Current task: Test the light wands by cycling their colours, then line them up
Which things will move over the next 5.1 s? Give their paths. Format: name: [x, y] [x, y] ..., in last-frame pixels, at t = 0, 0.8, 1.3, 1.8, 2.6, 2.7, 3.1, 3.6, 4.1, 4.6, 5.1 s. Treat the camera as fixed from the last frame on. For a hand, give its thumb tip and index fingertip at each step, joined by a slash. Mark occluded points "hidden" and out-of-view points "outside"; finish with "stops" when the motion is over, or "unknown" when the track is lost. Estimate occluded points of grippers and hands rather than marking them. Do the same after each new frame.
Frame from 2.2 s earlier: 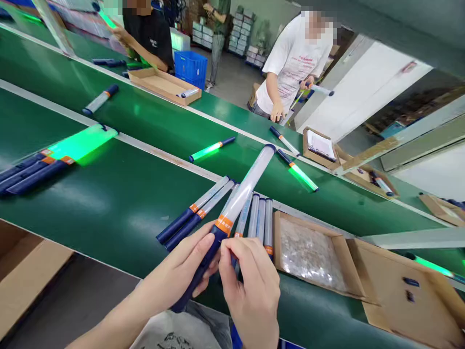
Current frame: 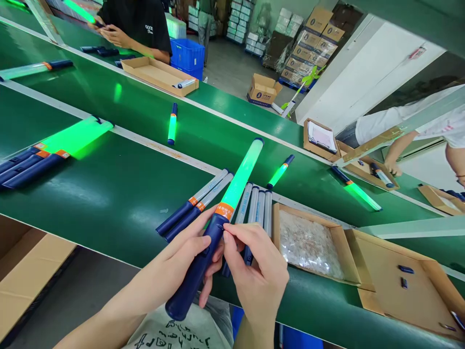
light wand with navy handle and orange band: [224, 212] [208, 211] [232, 205] [243, 204] [246, 205] [246, 206] [249, 209] [252, 211] [251, 212] [255, 216] [254, 218]
unlit light wand with navy handle and orange band: [251, 222] [240, 226] [251, 220] [264, 218] [260, 220] [260, 221] [265, 224] [267, 225] [266, 227] [271, 232] [269, 233]
left hand: [214, 229]/[221, 204] [214, 232]/[207, 235] [254, 239]/[237, 216] [263, 242]/[253, 220] [261, 236]/[258, 220] [261, 236]/[259, 224] [263, 242]/[261, 231] [267, 248]/[262, 219] [264, 255]/[257, 217] [257, 265]/[253, 214] [258, 267]/[256, 218]
right hand: [228, 236]/[222, 232] [235, 239]/[235, 252] [252, 259]/[250, 267] [250, 286]/[261, 271] [250, 287]/[261, 263] [275, 281]/[267, 264] [278, 242]/[272, 235] [275, 246]/[270, 246] [277, 255]/[275, 249] [277, 257]/[275, 257] [275, 258]/[271, 256]

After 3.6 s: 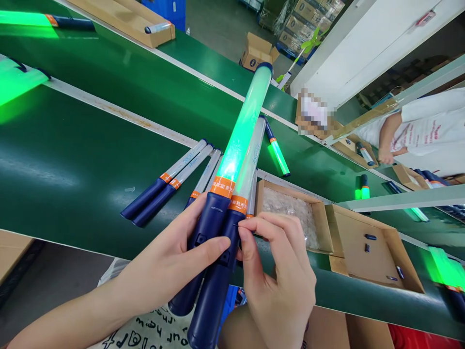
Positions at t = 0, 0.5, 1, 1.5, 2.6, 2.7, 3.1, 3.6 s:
light wand with navy handle and orange band: [223, 186] [223, 188] [228, 194] [227, 195] [229, 200] [228, 199] [224, 197] [184, 191]
unlit light wand with navy handle and orange band: [239, 204] [239, 205] [244, 211] [241, 212] [243, 212] [242, 211] [236, 213] [200, 202]
left hand: [238, 231]/[237, 196] [234, 239]/[232, 194] [227, 250]/[227, 191] [228, 252]/[230, 195] [227, 244]/[237, 195] [227, 244]/[235, 195] [227, 241]/[228, 192] [194, 219]/[189, 191]
right hand: [249, 228]/[242, 228] [251, 238]/[247, 232] [251, 240]/[247, 241] [248, 241]/[242, 240] [234, 233]/[226, 236] [233, 233]/[226, 235] [225, 236]/[219, 228] [191, 244]/[207, 211]

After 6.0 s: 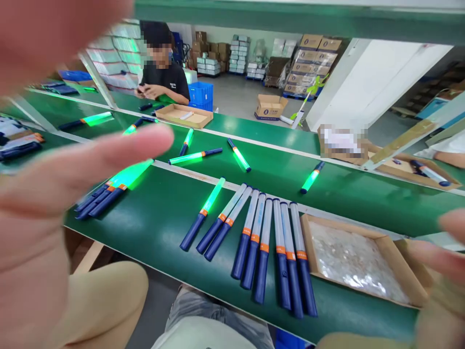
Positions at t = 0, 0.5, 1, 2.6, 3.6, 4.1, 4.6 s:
light wand with navy handle and orange band: [200, 155] [200, 155] [226, 154] [268, 206] [264, 219] [258, 222] [185, 190]

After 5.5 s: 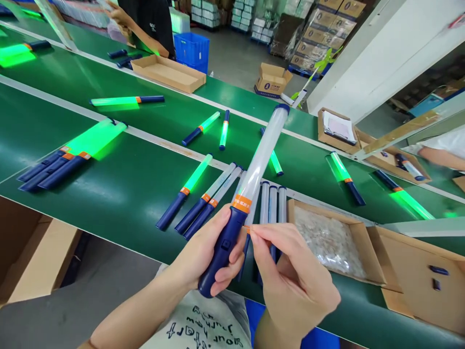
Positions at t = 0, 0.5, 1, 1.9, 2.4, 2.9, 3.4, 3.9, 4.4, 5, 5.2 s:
light wand with navy handle and orange band: [241, 204] [246, 209] [244, 206] [248, 211] [242, 208] [170, 177] [169, 191] stops
light wand with navy handle and orange band: [84, 156] [84, 156] [84, 156] [84, 156] [84, 156] [84, 156] [84, 156] [86, 152] [88, 147] [126, 153] [188, 180]
left hand: [231, 206]/[234, 257] [237, 211]/[239, 262] [234, 209]/[238, 261] [241, 213]/[244, 248] [235, 210]/[240, 237] [170, 188]/[164, 181] [158, 187]/[156, 183] unknown
right hand: [256, 235]/[255, 233] [251, 235]/[247, 236] [250, 238]/[249, 224] [251, 235]/[247, 236] [246, 229]/[242, 232] [304, 237]/[300, 236] [296, 243]/[293, 244] unknown

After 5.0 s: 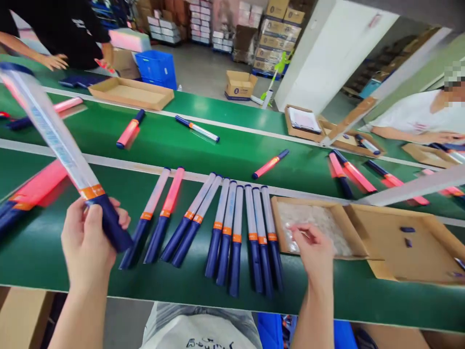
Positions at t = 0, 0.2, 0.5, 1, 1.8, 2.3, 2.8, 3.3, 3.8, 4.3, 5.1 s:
light wand with navy handle and orange band: [91, 191] [161, 207] [184, 213] [189, 216] [192, 225] [206, 225] [212, 230] [211, 235] [211, 236] [214, 237] [220, 236]
left hand: [108, 202]/[110, 201] [172, 221]/[160, 203] [198, 226]/[192, 206] [197, 230]/[203, 221] [203, 225]/[215, 214] [207, 225]/[220, 234] [237, 251]/[230, 237] [222, 238]/[240, 235] [213, 225]/[215, 280] [215, 227]/[218, 282] [221, 226]/[223, 280]
right hand: [293, 226]/[292, 230] [292, 225]/[292, 230] [297, 231]/[298, 238] [301, 228]/[305, 233] [299, 233]/[300, 225] [255, 236]/[259, 226] [237, 247]/[234, 235] [248, 244]/[246, 245] [232, 256]/[226, 254] [232, 259]/[224, 259] [233, 256]/[228, 256]

